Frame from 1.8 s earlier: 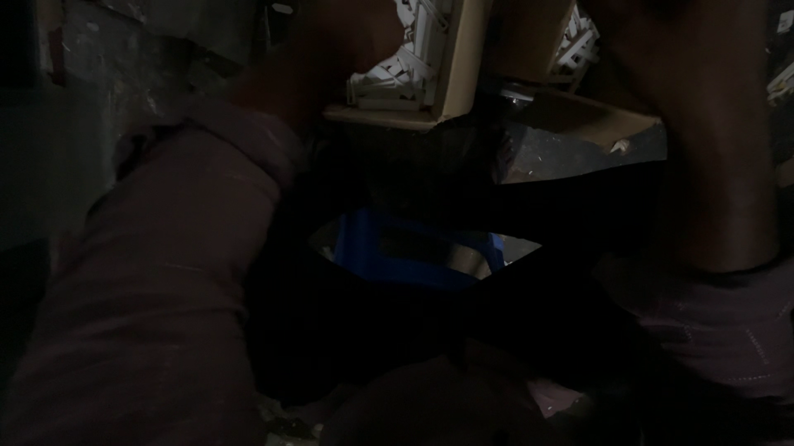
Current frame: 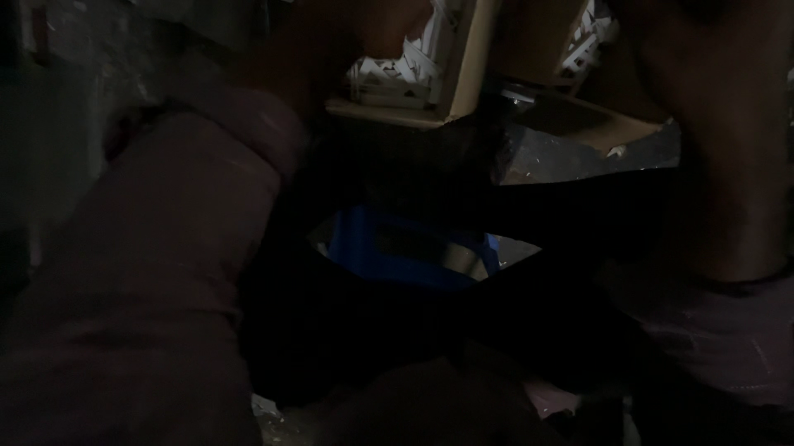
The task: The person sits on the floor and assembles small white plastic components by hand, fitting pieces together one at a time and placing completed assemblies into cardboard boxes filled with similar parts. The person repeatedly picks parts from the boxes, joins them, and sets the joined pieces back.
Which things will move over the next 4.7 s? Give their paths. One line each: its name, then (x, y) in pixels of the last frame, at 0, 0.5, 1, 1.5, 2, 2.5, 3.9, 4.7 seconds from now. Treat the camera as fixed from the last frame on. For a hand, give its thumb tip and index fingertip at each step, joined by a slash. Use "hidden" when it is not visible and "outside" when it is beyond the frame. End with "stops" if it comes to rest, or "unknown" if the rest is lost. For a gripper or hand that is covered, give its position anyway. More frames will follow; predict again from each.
right hand: (654, 17)/(657, 14) (650, 25)/(651, 18) (638, 1)/outside (629, 20)/outside outside outside (499, 15)/outside outside

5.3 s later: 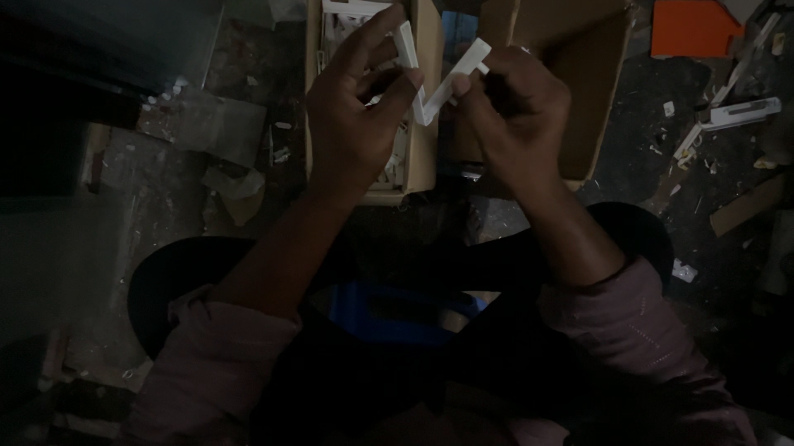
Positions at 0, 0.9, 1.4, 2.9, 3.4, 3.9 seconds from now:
white plastic channel piece: (412, 72) (428, 86) (432, 90) (406, 48) (418, 46) (418, 63)
white plastic bar with pegs: (454, 78) (440, 75) (437, 81) (411, 47) (423, 46) (424, 63)
left hand: (415, 77)/(392, 23) (424, 88)/(416, 41) (432, 84)/(430, 44) (383, 54)/(381, 3) (410, 65)/(390, 6) (418, 83)/(399, 27)
right hand: (461, 80)/(464, 65) (438, 93)/(446, 63) (438, 103)/(447, 75) (438, 97)/(416, 83) (445, 94)/(425, 78) (441, 107)/(434, 74)

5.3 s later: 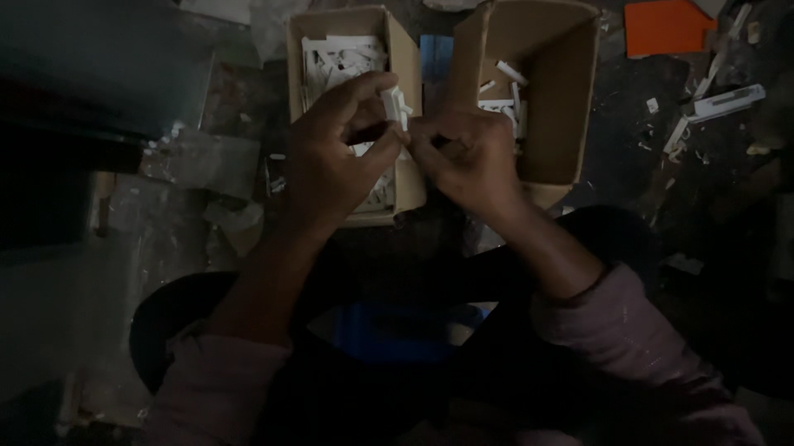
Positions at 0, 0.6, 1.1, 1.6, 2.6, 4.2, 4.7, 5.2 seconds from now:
white plastic channel piece: (392, 109) (394, 106) (393, 97) (410, 106) (425, 98) hidden hidden hidden
white plastic bar with pegs: (401, 109) (401, 106) (397, 97) (415, 105) (429, 97) hidden hidden hidden
left hand: (397, 128)/(387, 75) (400, 116)/(394, 78) (369, 94)/(373, 100) (362, 90)/(367, 105) (371, 99)/(376, 101) unknown
right hand: (407, 133)/(410, 131) (413, 131)/(414, 131) (415, 125)/(412, 111) (428, 119)/(421, 111) (436, 112)/(411, 104) (493, 108)/(493, 103) (533, 93)/(554, 79) (426, 191)/(426, 164)

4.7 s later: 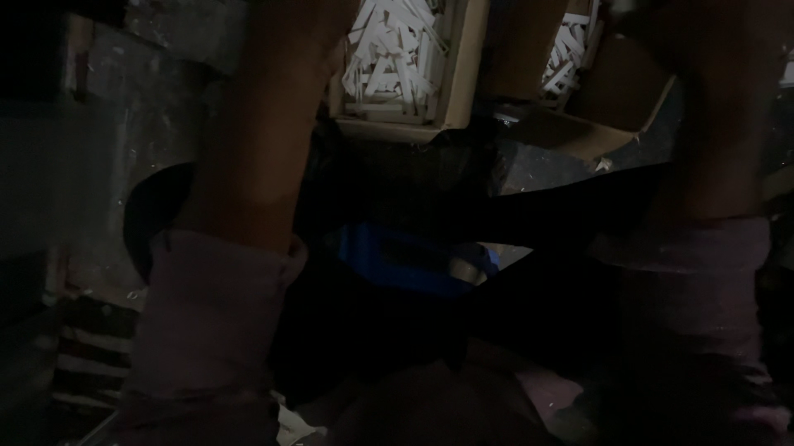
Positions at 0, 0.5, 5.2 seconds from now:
right hand: (636, 7)/outside (478, 111)/(483, 77) (449, 180)/(423, 132)

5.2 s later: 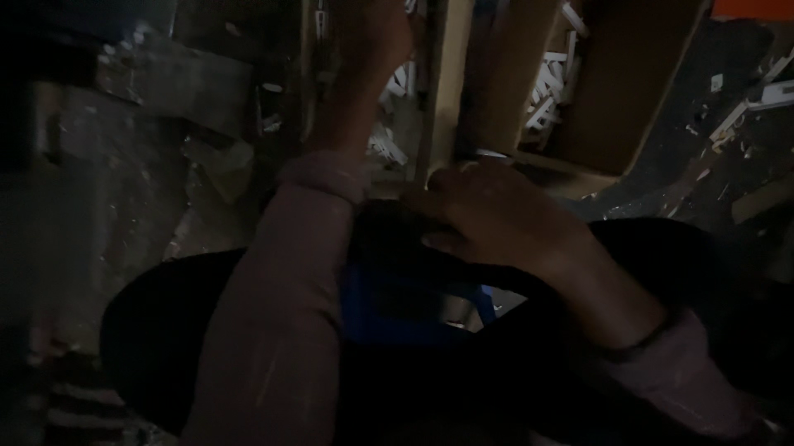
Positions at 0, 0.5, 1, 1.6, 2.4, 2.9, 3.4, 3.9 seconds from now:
white plastic channel piece: hidden outside (443, 9) outside (485, 34) outside (447, 7) (449, 7)
white plastic bar with pegs: hidden hidden hidden (510, 58) (496, 64) (512, 42) (500, 33) (511, 41)
right hand: (431, 246)/(402, 197) (447, 139)/(446, 109) (438, 103)/(464, 59) (517, 59)/outside (481, 69)/(480, 50) (510, 56)/(527, 31) (517, 59)/(528, 21) (519, 55)/(514, 44)

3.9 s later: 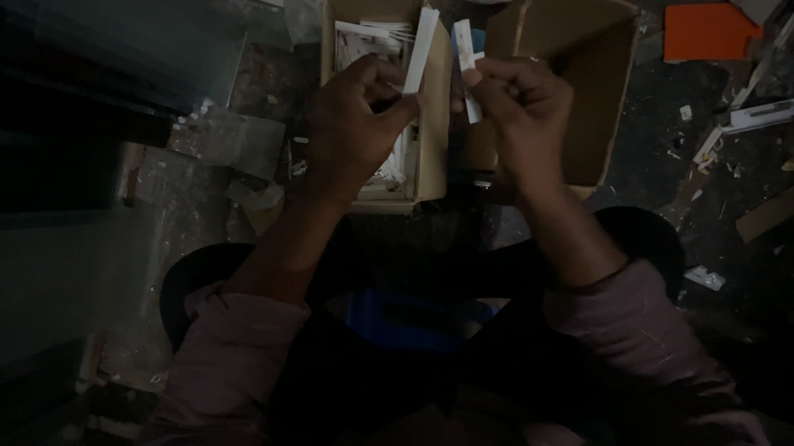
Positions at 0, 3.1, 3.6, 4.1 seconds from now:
right hand: (474, 79)/(470, 73) (468, 118)/(460, 101) unknown

